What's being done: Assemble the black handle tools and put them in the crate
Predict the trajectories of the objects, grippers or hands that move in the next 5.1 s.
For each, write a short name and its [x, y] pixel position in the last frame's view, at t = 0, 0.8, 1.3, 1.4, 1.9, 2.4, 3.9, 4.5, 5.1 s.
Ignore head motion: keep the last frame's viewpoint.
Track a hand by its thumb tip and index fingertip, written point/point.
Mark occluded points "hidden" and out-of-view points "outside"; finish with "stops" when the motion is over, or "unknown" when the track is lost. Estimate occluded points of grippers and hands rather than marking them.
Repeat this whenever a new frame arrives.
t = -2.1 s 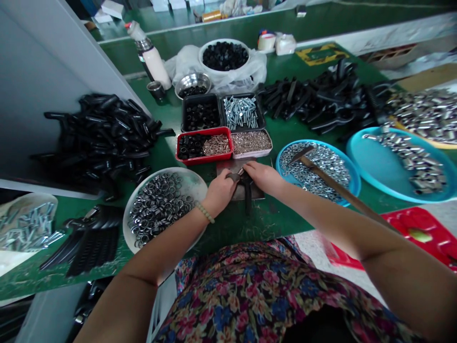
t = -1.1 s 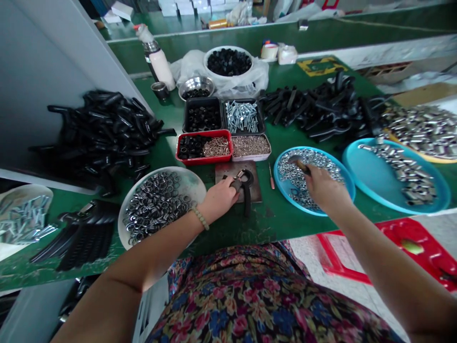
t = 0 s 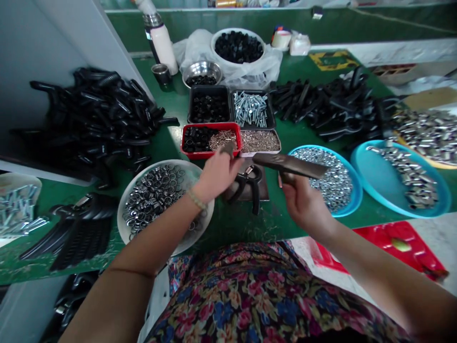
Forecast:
wooden-handled hammer: [288, 173] [301, 174] [301, 177] [300, 178] [292, 179] [293, 181] [304, 178] [299, 180] [293, 183]
left hand: [244, 163]/[238, 159] [257, 153]/[255, 152] [253, 179]/[245, 180] [252, 181]/[246, 181] [251, 184]/[250, 181] [250, 185]/[246, 184] [255, 176]/[253, 175] [250, 182]/[247, 182] [249, 180]/[245, 179]
right hand: [274, 184]/[267, 172] [297, 183]/[292, 173] [296, 186]/[291, 176] [295, 187]/[290, 177] [287, 187]/[284, 177] [288, 190]/[285, 179] [300, 187]/[297, 178] [296, 189]/[291, 181] [290, 192]/[285, 182]

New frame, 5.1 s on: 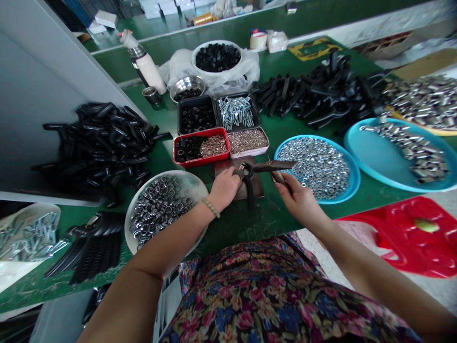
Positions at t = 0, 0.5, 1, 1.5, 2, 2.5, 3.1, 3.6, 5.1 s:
wooden-handled hammer: [278, 175] [277, 178] [268, 174] [294, 162] [317, 173] stops
black hand gripper: [247, 178] [247, 179] [242, 179] [242, 179] [239, 179] [234, 213] [232, 200] [248, 198] [53, 261]
stack of black hand grippers: [95, 242] [95, 242] [95, 242] [95, 242] [95, 242] [95, 242] [95, 242] [95, 242] [80, 256]
left hand: [240, 178]/[237, 178] [241, 182]/[240, 182] [232, 200]/[234, 187] [207, 162]/[206, 159] [201, 147]/[203, 144] [219, 178]/[217, 176] [216, 186]/[214, 182] [226, 197]/[224, 192] [55, 259]/[50, 274]
right hand: [277, 185]/[273, 175] [275, 187]/[272, 178] [265, 184]/[260, 173] [287, 171]/[285, 160] [248, 182]/[254, 180] [240, 224]/[245, 236] [240, 206]/[244, 206] [262, 197]/[263, 205] [89, 252]/[96, 255]

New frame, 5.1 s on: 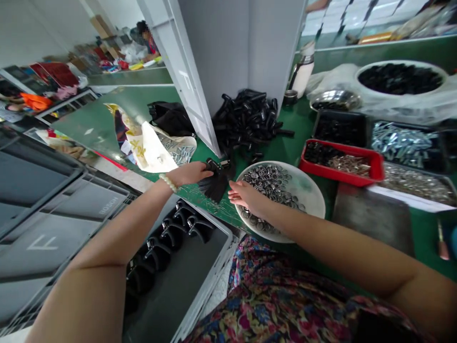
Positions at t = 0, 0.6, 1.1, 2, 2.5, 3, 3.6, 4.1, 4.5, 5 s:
black hand gripper: [216, 174] [205, 178] [165, 269] [179, 244] [180, 246] hidden hidden hidden hidden hidden
stack of black hand grippers: [216, 182] [207, 183] [172, 275] [182, 248] [182, 250] hidden hidden hidden hidden hidden
left hand: [214, 174]/[205, 180] [209, 172]/[213, 186] unknown
right hand: [228, 184]/[230, 189] [211, 177]/[210, 180] [167, 266]/[174, 265] [185, 257]/[192, 257] [219, 248]/[218, 250] [423, 155]/[407, 154] [404, 149]/[397, 149] [407, 154]/[404, 155] stops

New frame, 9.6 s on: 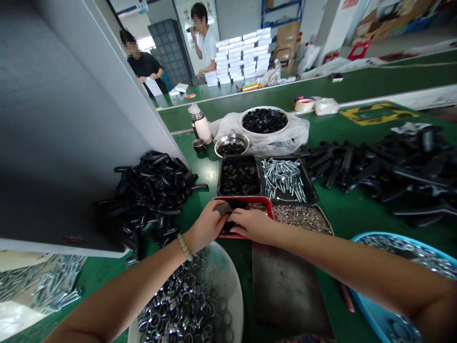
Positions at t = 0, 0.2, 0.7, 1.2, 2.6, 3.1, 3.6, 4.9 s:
left hand: [226, 215]/[234, 209] [227, 204]/[232, 199] [229, 166]/[230, 163] [227, 167]/[229, 167] [237, 171]/[237, 169] unknown
right hand: [232, 230]/[228, 223] [240, 225]/[234, 218] [256, 196]/[252, 197] [257, 191]/[253, 192] [252, 170]/[255, 167] [257, 170]/[258, 168] [245, 199]/[243, 195] [261, 213]/[258, 213]

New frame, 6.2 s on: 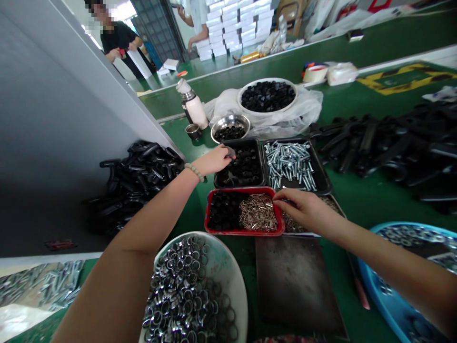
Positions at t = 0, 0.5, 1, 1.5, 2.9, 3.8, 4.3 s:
silver bolt: hidden hidden hidden hidden [254, 181] [268, 251] [284, 332]
small black plastic knob: hidden hidden hidden hidden [236, 186] [203, 243] [245, 259]
left hand: [231, 159]/[235, 160] [232, 182]/[228, 181] [225, 170]/[224, 170] [237, 224]/[246, 216] [238, 188]/[238, 182] [203, 250]/[201, 232] [234, 265]/[235, 248]
right hand: [276, 203]/[272, 204] [268, 207]/[266, 209] [285, 206]/[282, 209] [302, 232]/[299, 234] [239, 185]/[252, 177] [239, 226]/[235, 214] [277, 342]/[266, 321]

